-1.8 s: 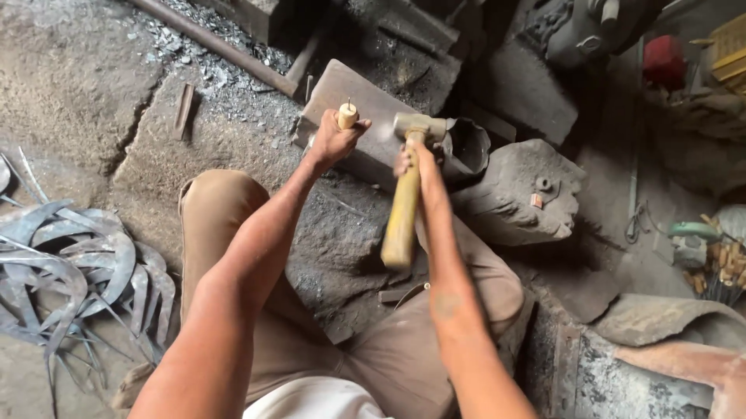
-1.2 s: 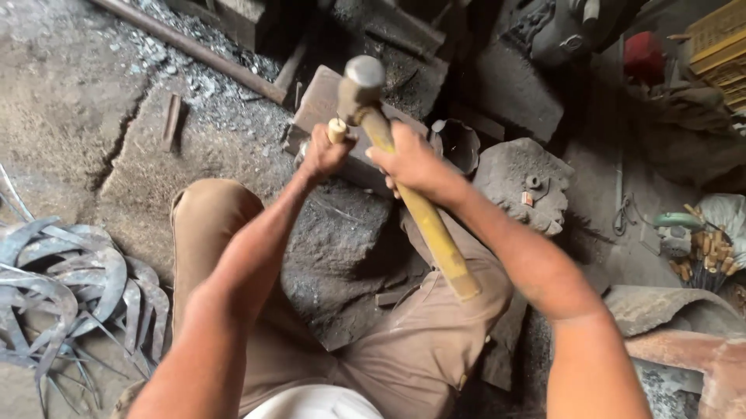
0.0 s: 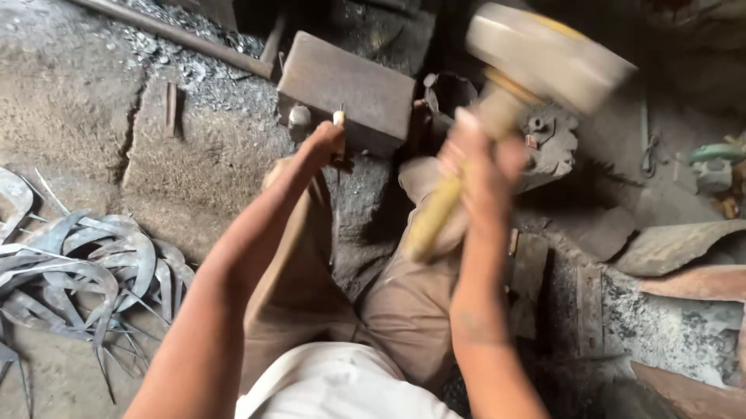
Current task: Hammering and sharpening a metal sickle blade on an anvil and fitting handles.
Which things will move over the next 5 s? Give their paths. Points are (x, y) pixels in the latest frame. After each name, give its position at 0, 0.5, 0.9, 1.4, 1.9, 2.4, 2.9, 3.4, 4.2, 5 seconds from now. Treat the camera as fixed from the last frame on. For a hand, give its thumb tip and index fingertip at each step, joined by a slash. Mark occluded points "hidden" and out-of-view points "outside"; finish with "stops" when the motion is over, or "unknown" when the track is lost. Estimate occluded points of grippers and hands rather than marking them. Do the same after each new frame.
hammer with yellow wooden handle: (495, 122) (633, 370) (508, 306) (436, 321) (476, 292) (473, 299) (568, 217) (402, 165) (399, 104) (427, 101)
sickle with pale wooden handle: (338, 165) (339, 131) (309, 153) (316, 173) (316, 173) (316, 173) (316, 173) (316, 173) (318, 131) (287, 118)
short rusty metal chisel bar: (170, 109) (170, 109) (170, 109) (136, 119) (288, 49) (317, 83) (324, 87) (251, 78) (151, 119) (151, 119)
left hand: (344, 131)/(341, 133) (341, 125)/(333, 129) (295, 115)/(290, 130) (149, 129)/(127, 118) (305, 72)/(304, 62) (337, 98)/(330, 93) (333, 103)/(334, 94) (259, 72)/(266, 72) (340, 131)/(328, 137) (334, 111)/(326, 128)
right hand: (453, 122)/(458, 133) (702, 409)/(695, 370) (498, 302)/(508, 293) (427, 333)/(465, 313) (416, 288)/(431, 277) (412, 287)/(425, 278) (470, 184)/(490, 181) (381, 170)/(391, 172) (380, 120)/(382, 131) (382, 128)/(392, 118)

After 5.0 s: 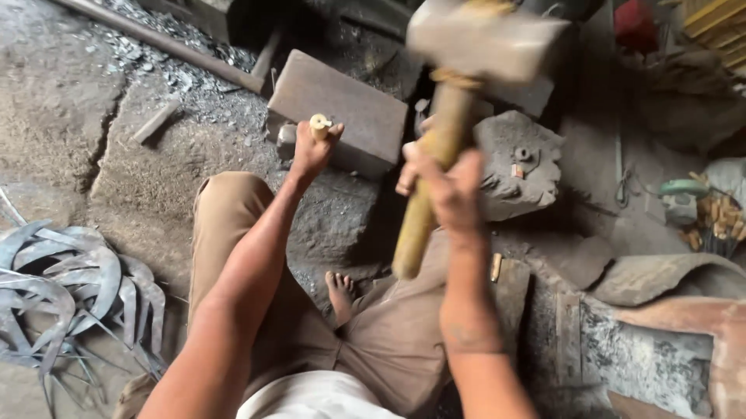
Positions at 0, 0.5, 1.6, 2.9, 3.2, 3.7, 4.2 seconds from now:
hammer with yellow wooden handle: (449, 126) (398, 186) (395, 123) (380, 152) (386, 150) (392, 148) (381, 141)
sickle with pale wooden handle: (318, 130) (320, 129) (335, 144) (319, 142) (320, 139) (257, 133) (371, 165)
left hand: (342, 122)/(332, 137) (340, 124)/(334, 129) (335, 134)/(332, 150) (334, 131)/(315, 141) (325, 135)/(308, 137) (238, 93)/(233, 99) (328, 192)/(317, 155)
right hand: (404, 146)/(413, 138) (374, 195)/(383, 185) (389, 110)/(396, 127) (372, 130)/(371, 148) (369, 112)/(377, 111) (398, 135)/(389, 132) (376, 133)/(367, 136)

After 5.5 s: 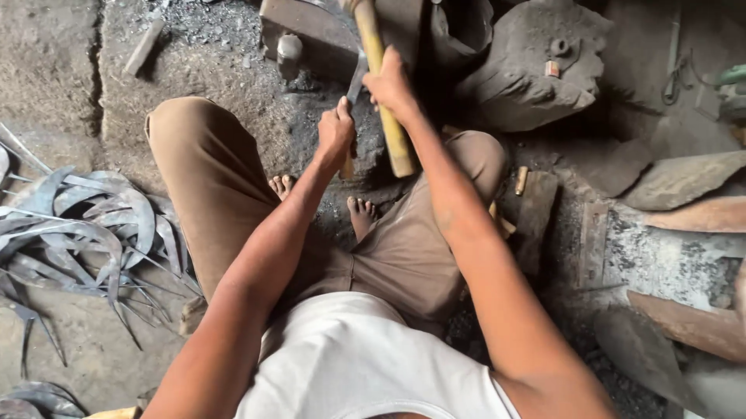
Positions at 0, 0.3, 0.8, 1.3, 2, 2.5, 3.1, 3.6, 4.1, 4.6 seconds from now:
hammer with yellow wooden handle: (378, 68) (408, 58) (404, 93) (457, 47) (380, 66) (390, 54) (408, 64) (410, 46) (344, 62) (368, 56)
sickle with pale wooden handle: (353, 93) (344, 82) (318, 73) (342, 86) (335, 96) (324, 101) (312, 91) (341, 95) (333, 94) (314, 73)
left hand: (343, 102)/(353, 126) (334, 92)/(344, 114) (324, 88)/(318, 100) (350, 102)/(354, 124) (349, 116)/(356, 137) (342, 115)/(352, 136) (331, 114)/(340, 128) (331, 109)/(342, 133) (321, 103)/(333, 133) (302, 95)/(308, 111)
right hand: (376, 60)/(389, 52) (385, 59)/(400, 45) (394, 112)/(405, 100) (429, 38)/(432, 42) (373, 78)/(386, 72) (380, 71)/(394, 57) (393, 86)/(405, 76) (380, 50)/(399, 46) (345, 67)/(354, 55) (347, 79)/(362, 79)

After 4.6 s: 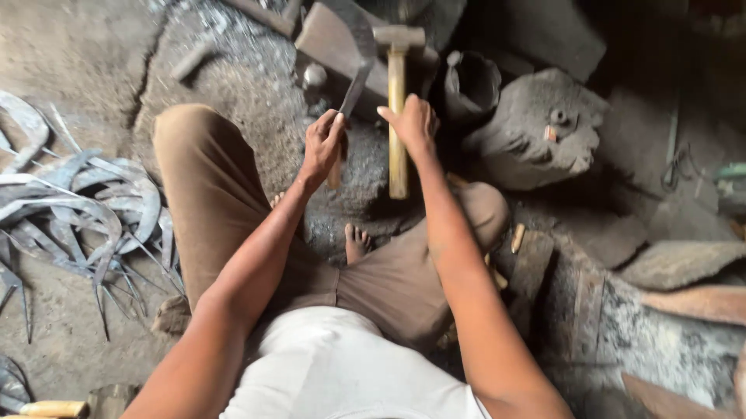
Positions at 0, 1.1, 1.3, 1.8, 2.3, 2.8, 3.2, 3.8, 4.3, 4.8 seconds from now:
hammer with yellow wooden handle: (397, 95) (410, 126) (421, 147) (430, 82) (419, 97) (392, 120) (394, 96) (390, 96) (387, 96) (380, 99)
sickle with pale wooden handle: (351, 99) (360, 99) (381, 131) (357, 116) (354, 123) (335, 109) (46, 179) (66, 406) stops
bare curved sickle blade: hidden hidden hidden hidden hidden hidden hidden hidden (112, 238) (65, 251)
left hand: (337, 116)/(339, 131) (355, 115)/(350, 134) (366, 144)/(365, 152) (350, 135)/(350, 158) (348, 140)/(347, 164) (335, 128)/(338, 148) (50, 186)/(62, 167) (99, 294)/(102, 295) (157, 256)/(141, 267) (85, 289)/(83, 291)
right hand: (377, 112)/(390, 114) (406, 129)/(412, 139) (408, 128)/(398, 135) (404, 101)/(415, 108) (395, 116)/(408, 118) (381, 133)/(393, 135) (381, 113)/(394, 116) (374, 116)/(388, 115) (372, 113)/(384, 116) (369, 117)/(380, 118)

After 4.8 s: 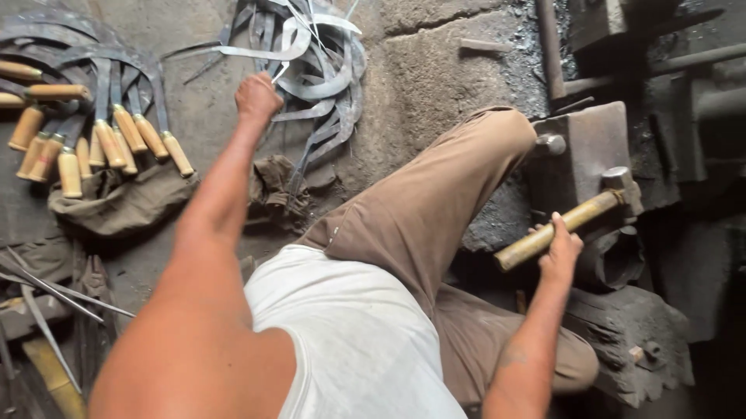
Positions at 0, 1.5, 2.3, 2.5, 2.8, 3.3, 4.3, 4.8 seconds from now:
hammer with yellow wooden handle: (580, 215) outside (636, 256) (657, 269) (635, 244) (635, 240) (700, 291) (700, 291)
bare curved sickle blade: (291, 52) (573, 214) (547, 232) (567, 233) (545, 232) (547, 226) (626, 212) (547, 169)
left hand: (269, 85)/(266, 83) (533, 218)/(525, 229) (535, 227)/(519, 238) (533, 226)/(519, 238) (538, 225)/(522, 237) (537, 221)/(523, 232) (552, 234)/(545, 231) (540, 188)/(531, 193)
right hand: (558, 217)/(560, 225) (708, 291)/(717, 298) (602, 223)/(613, 230) (616, 226)/(619, 234) (589, 217)/(605, 218) (583, 212)/(604, 213) (589, 217)/(579, 215) (596, 247)/(606, 252)

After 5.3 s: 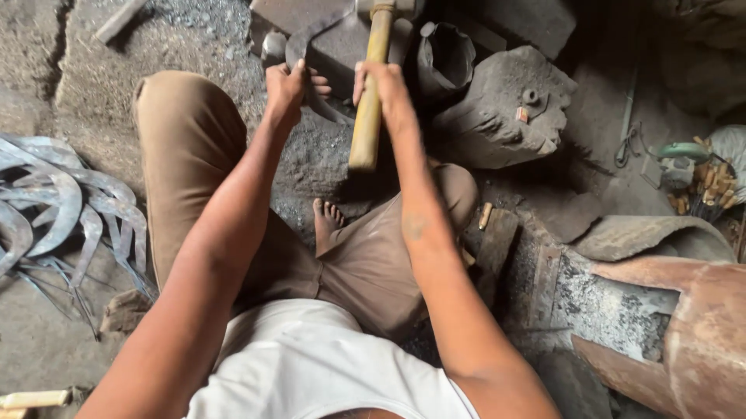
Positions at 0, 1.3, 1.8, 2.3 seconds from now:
hammer with yellow wooden handle: (374, 64) (463, 43) (426, 65) (412, 91)
bare curved sickle blade: (297, 49) (302, 85) (290, 73) (291, 97)
left hand: (302, 65)/(310, 75) (290, 97)/(286, 97) (285, 85)/(275, 94) (280, 103)/(269, 114)
right hand: (361, 66)/(363, 71) (443, 42)/(415, 61) (418, 49)/(408, 71) (389, 66)/(389, 92)

